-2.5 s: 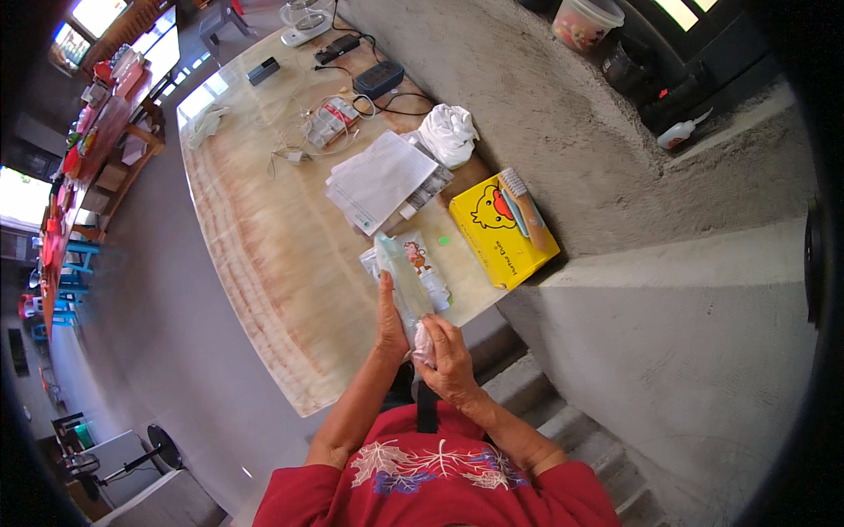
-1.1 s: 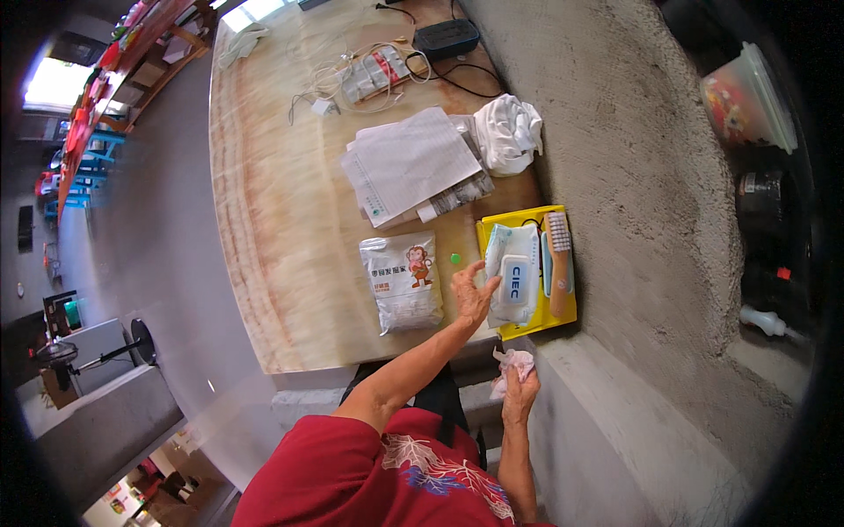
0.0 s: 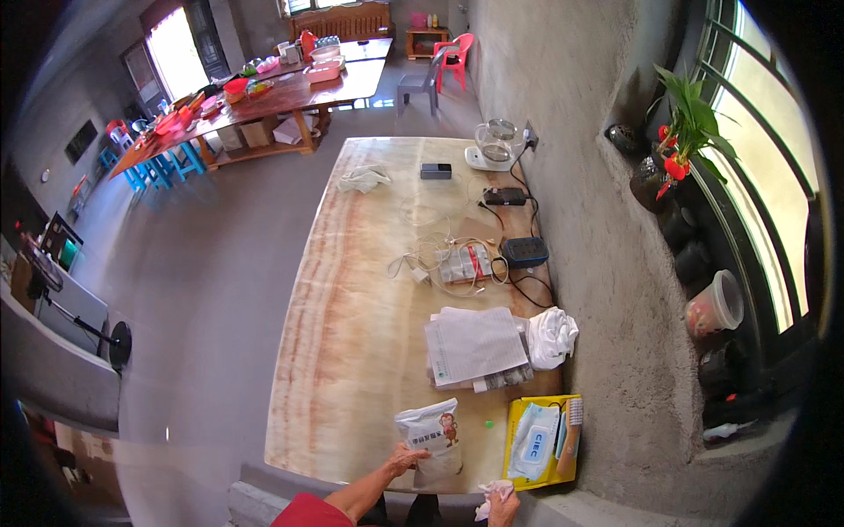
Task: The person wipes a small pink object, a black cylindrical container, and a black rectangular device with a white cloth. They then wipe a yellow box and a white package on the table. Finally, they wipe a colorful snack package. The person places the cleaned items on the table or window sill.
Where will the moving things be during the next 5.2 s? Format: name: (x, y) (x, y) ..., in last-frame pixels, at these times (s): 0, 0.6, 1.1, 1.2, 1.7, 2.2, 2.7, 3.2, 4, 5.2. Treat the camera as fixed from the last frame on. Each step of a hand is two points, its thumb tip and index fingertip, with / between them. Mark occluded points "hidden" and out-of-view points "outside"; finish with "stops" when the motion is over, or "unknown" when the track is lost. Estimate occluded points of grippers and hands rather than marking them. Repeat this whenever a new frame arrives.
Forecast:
crumpled pinkish-white cloth: (493, 495) (478, 499) (387, 511) (369, 505) (376, 496) (369, 431) (341, 415) (349, 441) (365, 445) (434, 496)
snack bag with white and colorful sides: (431, 440) (423, 461) (363, 467) (367, 465) (357, 465) (337, 469) (342, 481) (330, 467) (325, 461) (367, 487)
left hand: (428, 454)/(428, 448) (392, 426)/(427, 431) (389, 458)/(423, 463) (388, 459)/(421, 465) (384, 462)/(418, 466) (366, 461)/(402, 466) (349, 460)/(385, 466) (343, 438)/(385, 444) (342, 434)/(385, 438) (358, 446)/(387, 450)
right hand: (497, 489)/(501, 487) (452, 497)/(471, 475) (377, 519)/(383, 496) (369, 516)/(366, 494) (371, 504)/(367, 488) (361, 444)/(362, 418) (338, 429)/(344, 404) (341, 451)/(346, 427) (355, 454)/(364, 429) (407, 501)/(417, 480)

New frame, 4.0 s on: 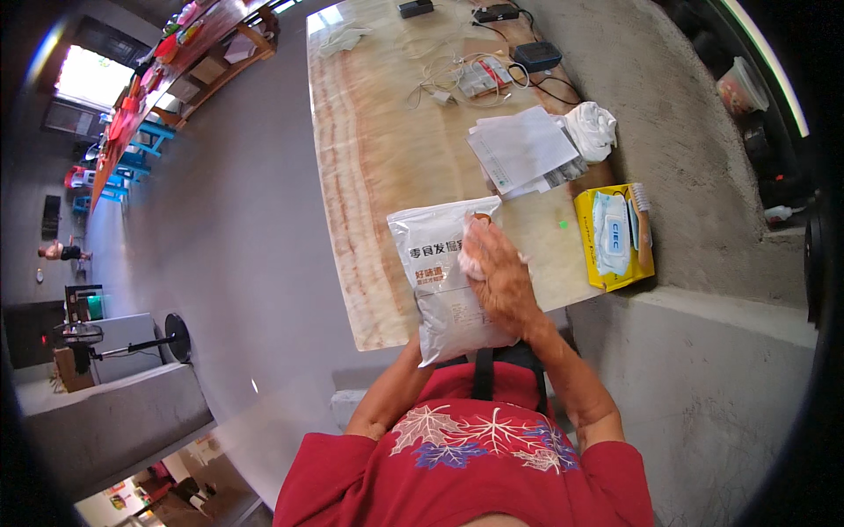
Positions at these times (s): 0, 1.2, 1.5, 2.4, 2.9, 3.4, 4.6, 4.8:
crumpled pinkish-white cloth: (472, 261) (557, 296) (573, 304) (468, 300) (516, 289) (421, 310) (498, 265) (505, 267)
snack bag with white and colorful sides: (451, 281) (491, 286) (538, 243) (454, 298) (459, 316) (471, 310) (470, 321) (472, 323)
left hand: (442, 260)/(487, 248) (461, 269)/(487, 267) (470, 237)/(504, 239) (502, 270)/(527, 260) (502, 278)/(530, 269) (509, 290)/(544, 291) (535, 325)/(548, 297) (537, 344)/(551, 318)
right hand: (465, 275)/(464, 243) (535, 310)/(534, 285) (555, 301)/(574, 279) (474, 310)/(486, 263) (515, 304)/(514, 270) (439, 319)/(426, 291) (488, 272)/(494, 243) (496, 278)/(501, 254)

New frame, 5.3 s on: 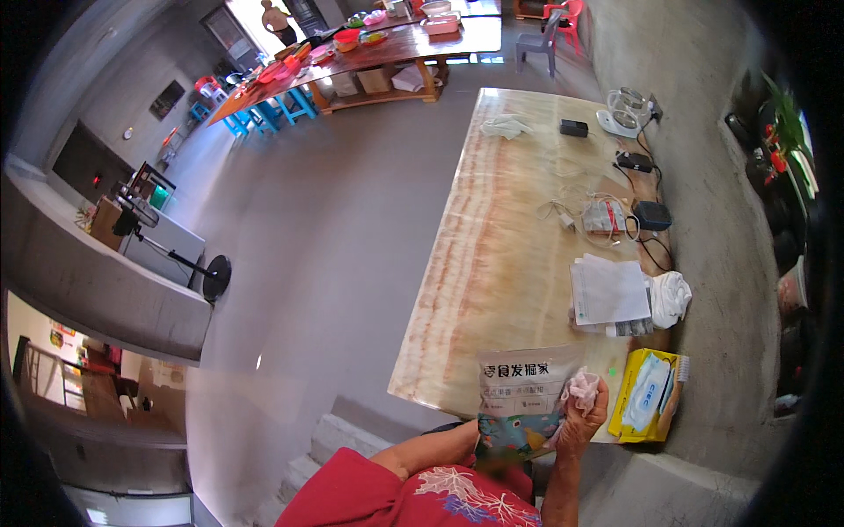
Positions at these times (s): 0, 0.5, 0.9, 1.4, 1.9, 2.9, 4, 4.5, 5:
crumpled pinkish-white cloth: (582, 390) (612, 377) (601, 381) (541, 384) (536, 352) (554, 413) (572, 405) (609, 407) (574, 420)
snack bag with white and colorful sides: (522, 404) (540, 372) (547, 375) (532, 390) (529, 395) (544, 367) (547, 355) (554, 358) (544, 355)
left hand: (547, 421)/(561, 405) (511, 397)/(522, 374) (525, 365)/(538, 372) (522, 387)/(533, 390) (519, 416)/(530, 406) (525, 385)/(539, 372) (531, 371)/(543, 353) (536, 378)/(550, 360) (533, 377)/(541, 373)
right hand: (570, 390)/(588, 376) (601, 375)/(620, 364) (587, 387)/(594, 370) (529, 396)/(546, 375) (524, 365)/(537, 344) (544, 419)/(572, 406) (560, 417)/(580, 399) (602, 413)/(621, 398) (568, 431)/(585, 407)

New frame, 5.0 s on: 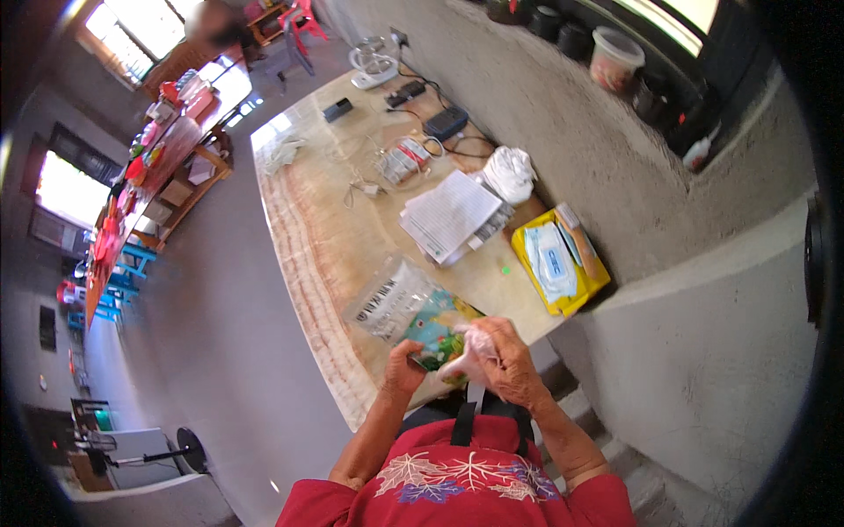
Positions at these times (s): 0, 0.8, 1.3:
crumpled pinkish-white cloth: (473, 350) (436, 388) (451, 329)
snack bag with white and colorful sides: (414, 316) (449, 341) (473, 368)
left hand: (420, 341)/(425, 331) (402, 332)/(446, 328) (415, 350)/(468, 356)
right hand: (479, 362)/(472, 333) (446, 404)/(427, 391) (451, 344)/(436, 324)

